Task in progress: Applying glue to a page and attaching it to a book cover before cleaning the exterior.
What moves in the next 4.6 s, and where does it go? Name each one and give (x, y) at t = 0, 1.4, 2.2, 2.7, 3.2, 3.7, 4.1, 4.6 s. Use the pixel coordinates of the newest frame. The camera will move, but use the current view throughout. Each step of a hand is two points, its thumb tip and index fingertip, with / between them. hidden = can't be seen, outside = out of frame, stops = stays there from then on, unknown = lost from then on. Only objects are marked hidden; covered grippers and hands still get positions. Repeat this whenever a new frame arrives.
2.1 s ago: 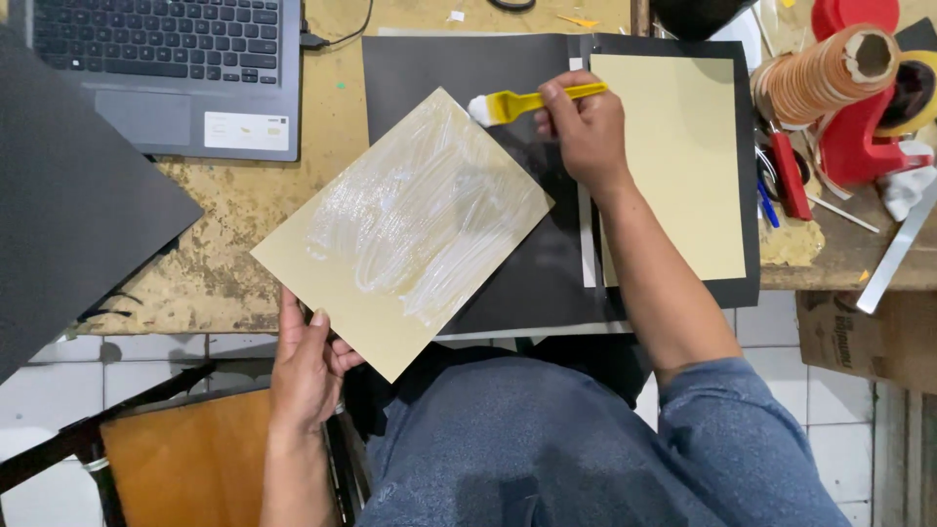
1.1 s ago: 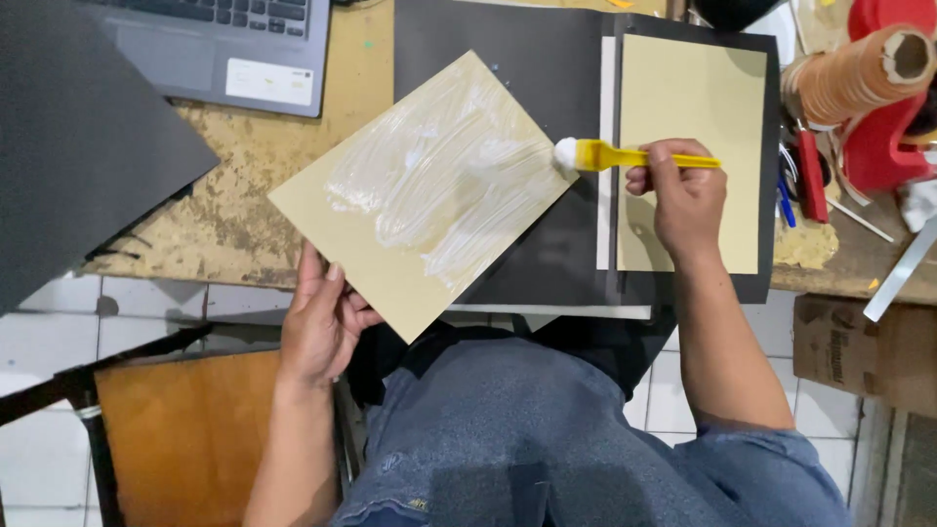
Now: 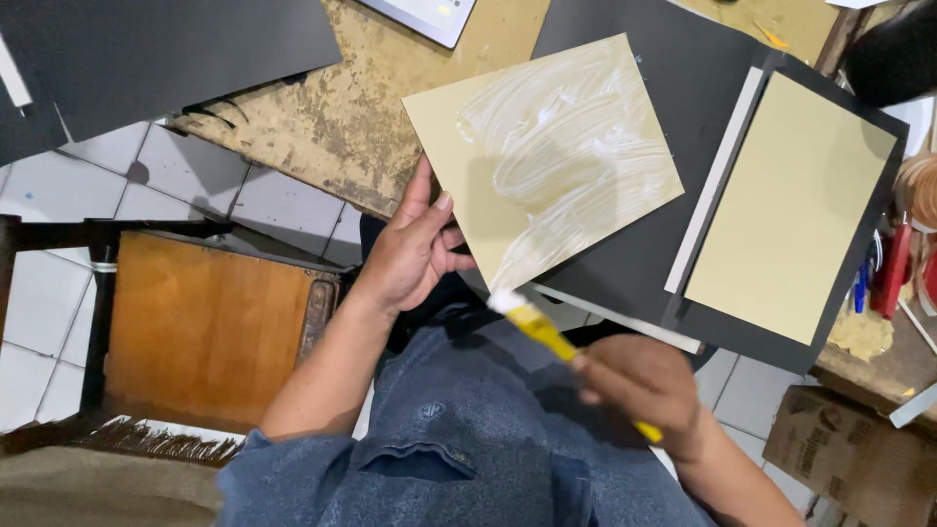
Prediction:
cream paper sheet coated with glue: (545, 158) (552, 167) (561, 168) (553, 164) (617, 181) (630, 188) (630, 180) (610, 174)
yellow glue brush: (572, 359) (573, 255) (887, 175) outside outside outside outside (709, 109)
left hand: (447, 200)/(440, 147) (430, 198)/(452, 159) (431, 192)/(456, 165) (433, 183)/(449, 145) (497, 187)/(515, 151) (506, 179)/(538, 148) (497, 168)/(524, 134) (478, 154)/(505, 118)
right hand: (577, 385)/(574, 368) (570, 282)/(568, 263) (905, 198)/(906, 180) unknown

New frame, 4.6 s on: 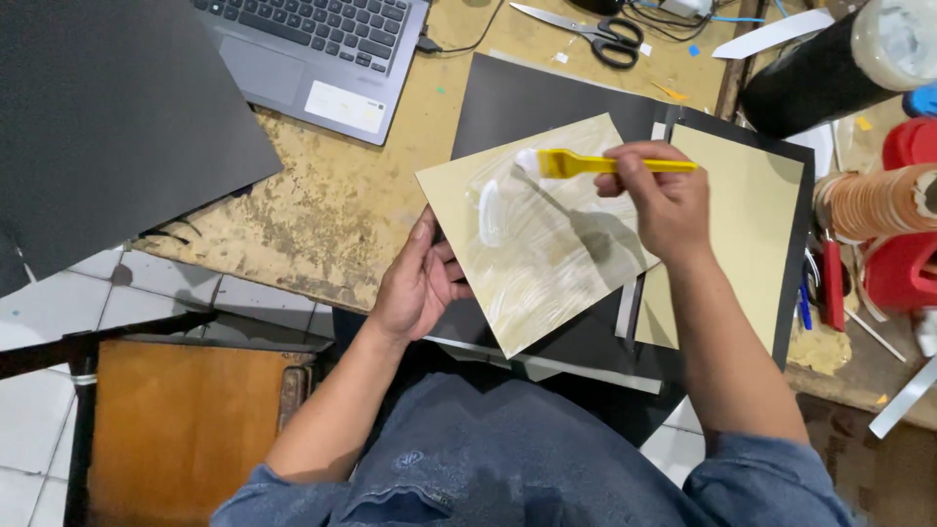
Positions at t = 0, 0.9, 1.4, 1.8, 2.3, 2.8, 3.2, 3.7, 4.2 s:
cream paper sheet coated with glue: (539, 227) (549, 224) (557, 229) (558, 226) (562, 230) (558, 223) (548, 226) (532, 226) (526, 236)
yellow glue brush: (605, 165) (575, 224) (585, 205) (535, 239) (537, 208) (544, 216) (535, 214) (619, 171) (624, 133)
left hand: (420, 226)/(441, 191) (407, 225)/(456, 195) (419, 238)/(474, 213) (440, 246)/(481, 219) (485, 274)/(461, 226) (480, 275)/(451, 231) (472, 278)/(441, 231) (452, 277)/(419, 233) (440, 282)/(408, 236)
right hand: (613, 167)/(598, 162) (591, 217)/(578, 215) (589, 204)/(577, 212) (559, 221)/(550, 215) (546, 203)/(536, 201) (563, 194)/(551, 202) (558, 193)/(548, 195) (633, 171)/(623, 174) (625, 132)/(614, 137)

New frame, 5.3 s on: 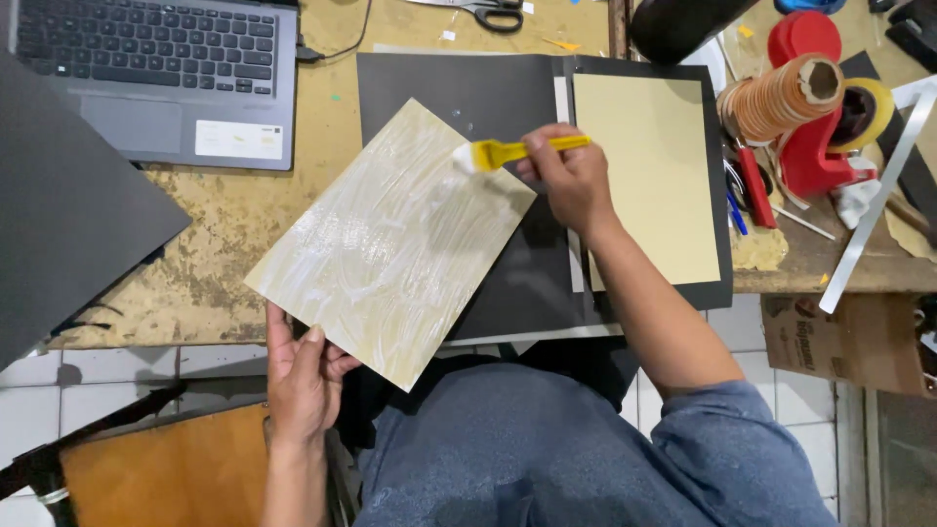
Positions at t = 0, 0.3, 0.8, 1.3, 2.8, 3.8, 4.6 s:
cream paper sheet coated with glue: (395, 244) (391, 243) (386, 237) (384, 241) (393, 196) (339, 163) (697, 227)
yellow glue brush: (521, 149) (588, 178) (503, 318) (466, 258) hidden hidden (866, 17)
black book cover with cream lining: (562, 187) (562, 187) (562, 187) (562, 187) (562, 187) (494, 206) (489, 198)
left hand: (319, 328)/(283, 279) (313, 329)/(279, 279) (297, 326)/(259, 290) (300, 329)/(259, 292) (298, 313)/(257, 252) (220, 310)/(176, 262) (427, 303)/(433, 237)
right hand: (528, 147)/(520, 155) (594, 178)/(586, 179) (521, 309)/(514, 308) (486, 248)/(483, 244) outside (403, 328)/(409, 271) (466, 213)/(466, 184)

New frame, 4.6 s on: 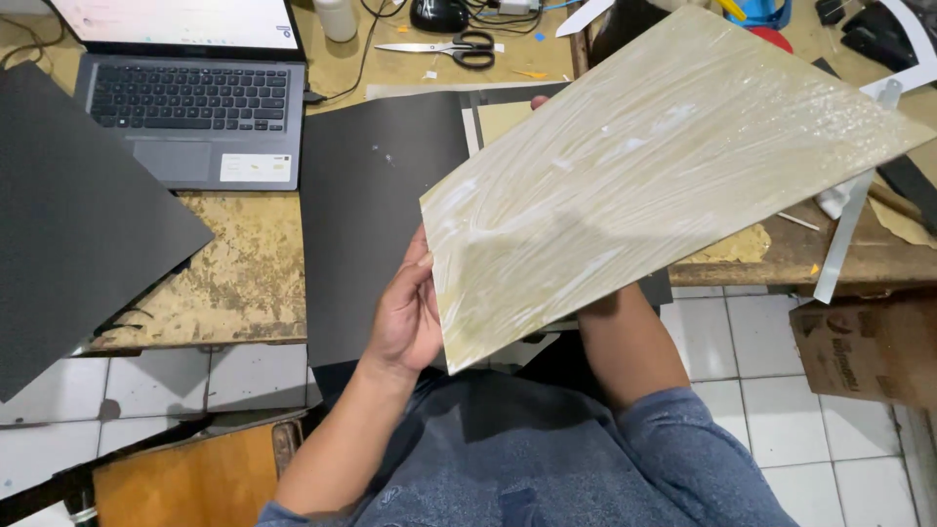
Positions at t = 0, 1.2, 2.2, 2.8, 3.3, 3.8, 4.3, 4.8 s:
cream paper sheet coated with glue: (644, 183) (719, 121) (480, 196) (504, 200) (437, 187) (428, 190) (460, 181) (448, 190)
left hand: (429, 258)/(434, 210) (643, 174)/(700, 138) (417, 244)/(398, 202) (448, 250)/(426, 206) (396, 234)/(367, 198) (378, 245)/(356, 204) (417, 226)/(395, 184) (406, 227)/(384, 196)
right hand: (460, 191)/(460, 173) (642, 131)/(639, 115) (540, 198)/(552, 180) (561, 209)/(577, 187) (499, 201)/(510, 177) (483, 210)/(498, 185) (510, 209)/(526, 187) (497, 217)/(512, 190)

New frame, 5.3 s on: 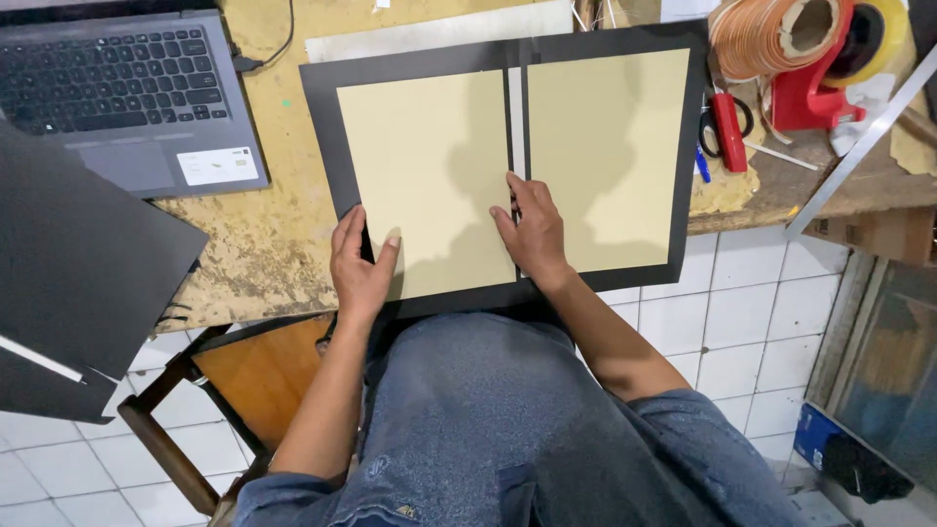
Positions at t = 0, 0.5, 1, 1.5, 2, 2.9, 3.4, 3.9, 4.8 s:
right hand: (495, 211)/(511, 175) (494, 211)/(509, 172) (496, 211)/(511, 175) (496, 213)/(509, 176) (495, 213)/(509, 177) (498, 215)/(510, 180) (498, 216)/(510, 180) (501, 214)/(509, 179) (513, 206)/(506, 182)

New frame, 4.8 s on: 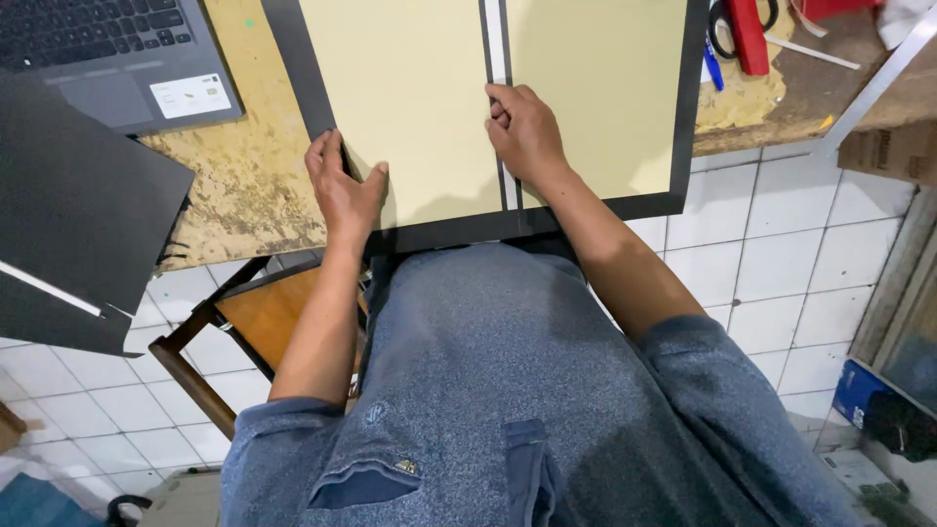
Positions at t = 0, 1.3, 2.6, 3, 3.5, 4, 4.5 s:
left hand: (380, 166)/(335, 134) (383, 164)/(339, 132) (386, 103)/(345, 45) (395, 108)/(356, 50) stops
right hand: (494, 121)/(486, 93) (493, 122)/(484, 93) (454, 91)/(461, 30) (449, 97)/(458, 39) (448, 97)/(456, 37) (446, 98)/(454, 38) (412, 153)/(409, 101)

